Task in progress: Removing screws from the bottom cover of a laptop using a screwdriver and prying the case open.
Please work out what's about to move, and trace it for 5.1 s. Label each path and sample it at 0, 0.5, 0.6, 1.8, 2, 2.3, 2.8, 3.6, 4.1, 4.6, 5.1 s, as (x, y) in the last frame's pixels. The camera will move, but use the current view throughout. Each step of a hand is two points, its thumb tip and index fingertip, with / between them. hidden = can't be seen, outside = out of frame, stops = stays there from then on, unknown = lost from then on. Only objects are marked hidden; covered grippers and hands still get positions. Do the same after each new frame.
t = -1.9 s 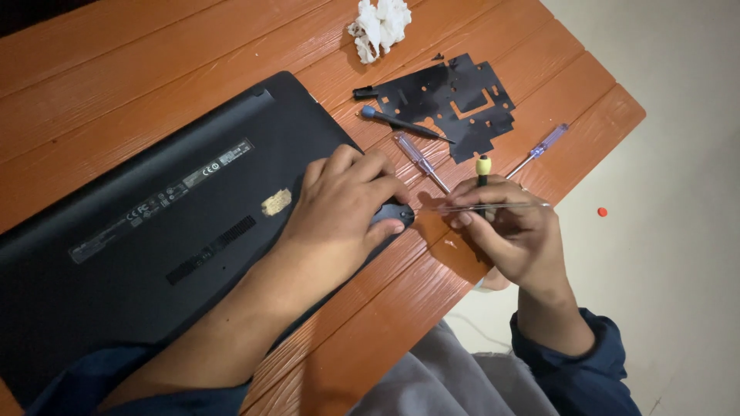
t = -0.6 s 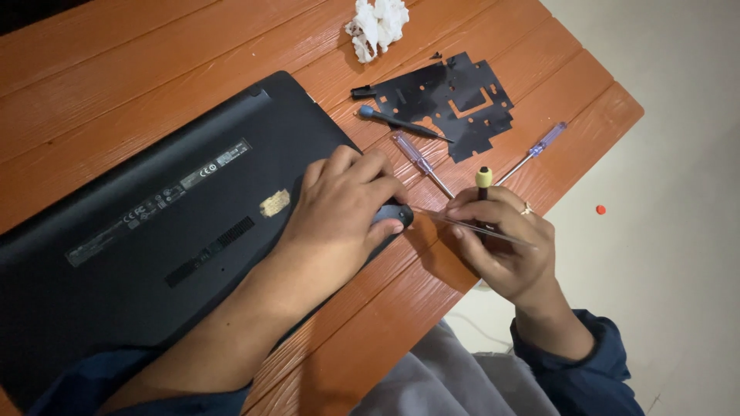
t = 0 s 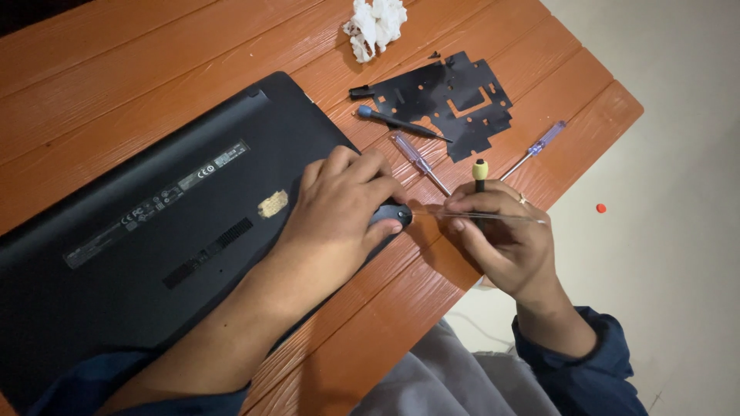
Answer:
metal tweezers: (482, 215) (480, 227) (484, 224) (454, 175) stops
black screwdriver with yellow cap: (480, 186) (479, 199) (485, 197) (549, 144) (523, 184) (488, 199) (471, 200) (468, 202) (448, 225) (445, 235) (455, 228)
right hand: (454, 217)/(453, 207) (453, 222)/(452, 216) (457, 218)/(457, 213) (549, 165)/(519, 153) (512, 191)/(571, 140) (493, 196)/(522, 183) (475, 198)/(497, 184) (482, 202)/(482, 154) (472, 232)/(445, 222) (477, 242)/(496, 199) (504, 230)/(474, 226)

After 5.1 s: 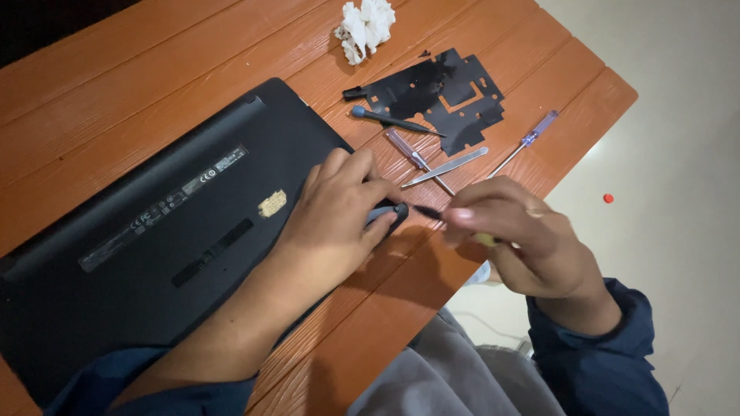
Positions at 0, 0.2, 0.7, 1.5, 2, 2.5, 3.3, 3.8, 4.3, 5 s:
metal tweezers: (446, 168) (446, 168) (426, 166) (436, 208) (435, 212) (431, 220) (429, 223) (429, 222) (413, 212) (411, 211)
black screwdriver with yellow cap: (444, 218) (495, 195) (469, 142) (482, 216) (478, 223) (476, 238) (471, 245) (469, 243) (454, 233) (436, 225)
left hand: (390, 215)/(400, 206) (392, 208)/(391, 210) (377, 210)/(391, 203) (376, 211)/(378, 215) (369, 211)/(382, 220) (365, 213)/(381, 224) (367, 212)/(380, 225) (387, 206)/(374, 220) (395, 211)/(387, 211) (399, 210)/(391, 211)
right hand: (494, 219)/(461, 214) (523, 203)/(519, 180) (448, 169)/(437, 154) (469, 205)/(450, 198) (473, 215)/(448, 206) (464, 231)/(445, 218) (459, 239)/(444, 228) (454, 238)/(441, 225) (455, 233)/(418, 213) (427, 225)/(423, 223)

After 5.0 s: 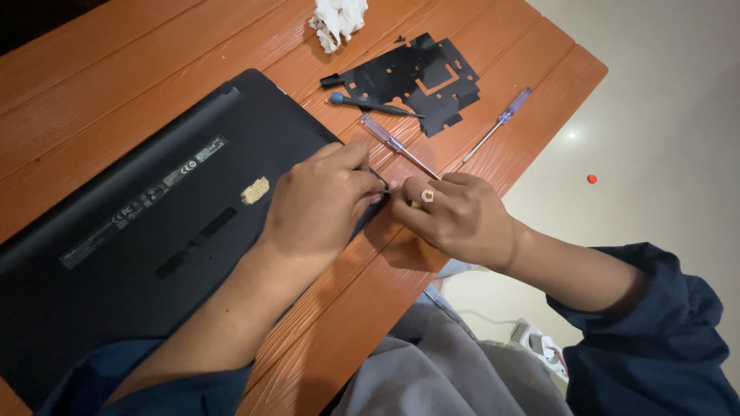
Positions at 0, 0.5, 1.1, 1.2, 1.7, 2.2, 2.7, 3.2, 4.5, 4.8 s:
metal tweezers: (388, 191) (388, 188) (387, 189) (386, 189) (480, 90) (426, 37) (426, 31) outside (225, 119) (224, 191)
black screwdriver with yellow cap: (415, 205) (432, 193) (432, 194) (432, 194) (495, 63) hidden hidden hidden hidden hidden
left hand: (379, 193)/(371, 195) (374, 199)/(374, 190) (381, 197)/(371, 190) (377, 198)/(372, 190) (359, 194)/(364, 205) (360, 206)/(368, 202) (385, 233)/(380, 197) (332, 258)/(309, 190) (171, 204)/(183, 202) (240, 228)/(191, 167)
right hand: (406, 204)/(403, 203) (414, 197)/(409, 191) (410, 198)/(405, 191) (411, 198)/(406, 192) (448, 93)/(451, 78) (430, 40)/(430, 35) (437, 30)/(426, 24) (456, 5)/(452, 2) (232, 125)/(247, 129) (227, 176)/(232, 170)

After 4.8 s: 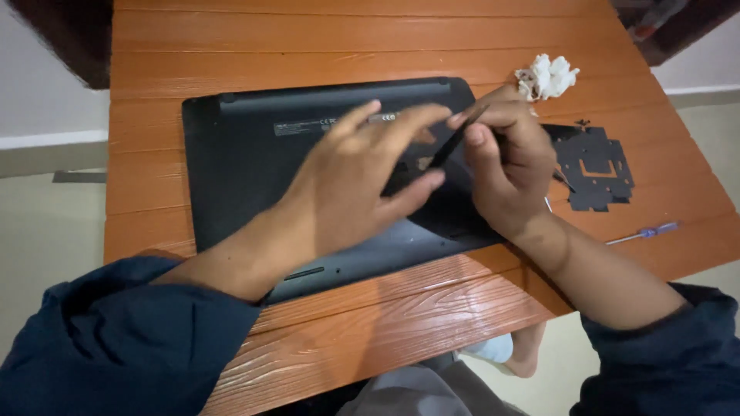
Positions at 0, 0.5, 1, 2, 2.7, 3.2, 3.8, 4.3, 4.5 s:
metal tweezers: (454, 140) (409, 95) (418, 158) (428, 161) (414, 156) (420, 161) (427, 165) (414, 140) (410, 129)
black screwdriver with yellow cap: hidden (526, 128) hidden hidden hidden hidden hidden hidden (414, 165)
left hand: (435, 176)/(443, 110) (395, 143)/(405, 71) (417, 151)/(437, 111) (419, 171)/(413, 162) (415, 169)/(394, 171) (417, 164)/(409, 172) (425, 171)/(423, 163) (411, 154)/(420, 154) (409, 144)/(420, 148)
right hand: (478, 129)/(466, 130) (459, 113)/(464, 99) (435, 139)/(429, 141) (397, 181)/(414, 185) (382, 184)/(411, 185) (392, 183)/(385, 191) (406, 179)/(414, 192) (392, 182)/(400, 181) (392, 183)/(396, 170)

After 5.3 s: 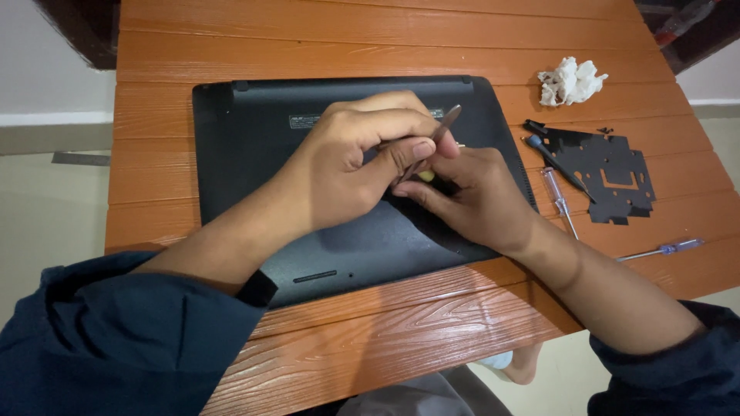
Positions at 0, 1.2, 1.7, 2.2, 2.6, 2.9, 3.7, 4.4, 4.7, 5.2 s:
metal tweezers: (434, 139) (562, 46) (582, 35) (563, 47) (573, 39) (582, 54) (570, 106) (647, 93) stops
black screwdriver with yellow cap: (425, 174) (546, 110) (588, 80) (580, 84) (591, 84) (612, 84) (592, 108) (569, 135) (545, 166) (527, 183)
left hand: (433, 141)/(454, 153) (491, 205)/(490, 194) outside outside (517, 333)/(526, 355) (467, 283)/(475, 286) (471, 286)/(481, 285) (465, 290)/(472, 275) (456, 304)/(470, 280) (458, 334)/(473, 287)
right hand: (400, 192)/(401, 183) (506, 86)/(509, 95) (555, 48)/(557, 58) (544, 56)/(540, 55) (545, 48)/(552, 64) (569, 69)/(585, 97) (598, 119)/(597, 113) (581, 124)/(562, 96) (545, 158)/(525, 128) (530, 181)/(505, 153)

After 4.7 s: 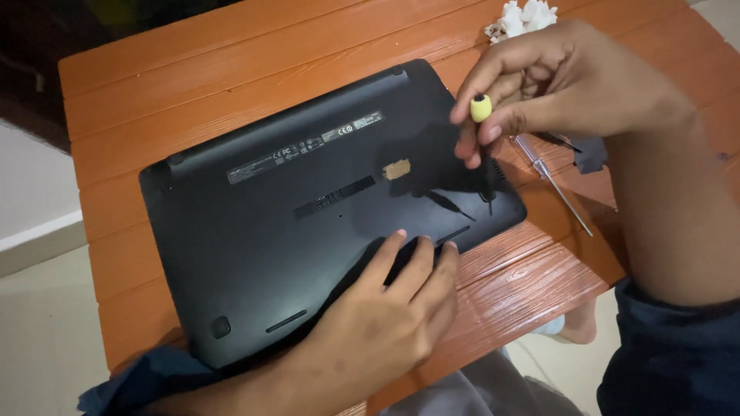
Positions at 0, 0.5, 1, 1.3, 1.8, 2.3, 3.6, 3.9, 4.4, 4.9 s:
black screwdriver with yellow cap: (484, 150) (467, 175) (481, 202) (521, 174) (547, 151) (549, 165) (560, 207) (556, 164) (540, 161) (552, 153)
left hand: (437, 312)/(452, 280) (446, 343)/(454, 289) (448, 367)/(469, 316) (453, 351)/(467, 305) (456, 347)/(463, 303) (457, 338)/(463, 299) (455, 332)/(461, 299) (451, 332)/(464, 300) (438, 297)/(447, 272) (432, 283)/(440, 260)
right hand: (481, 142)/(452, 116) (470, 172)/(436, 150) (504, 192)/(448, 197) (534, 185)/(502, 168) (572, 151)/(544, 135) (572, 167)/(549, 159) (591, 256)/(596, 199) (537, 194)/(605, 129) (512, 153)/(596, 102) (521, 132)/(602, 101)

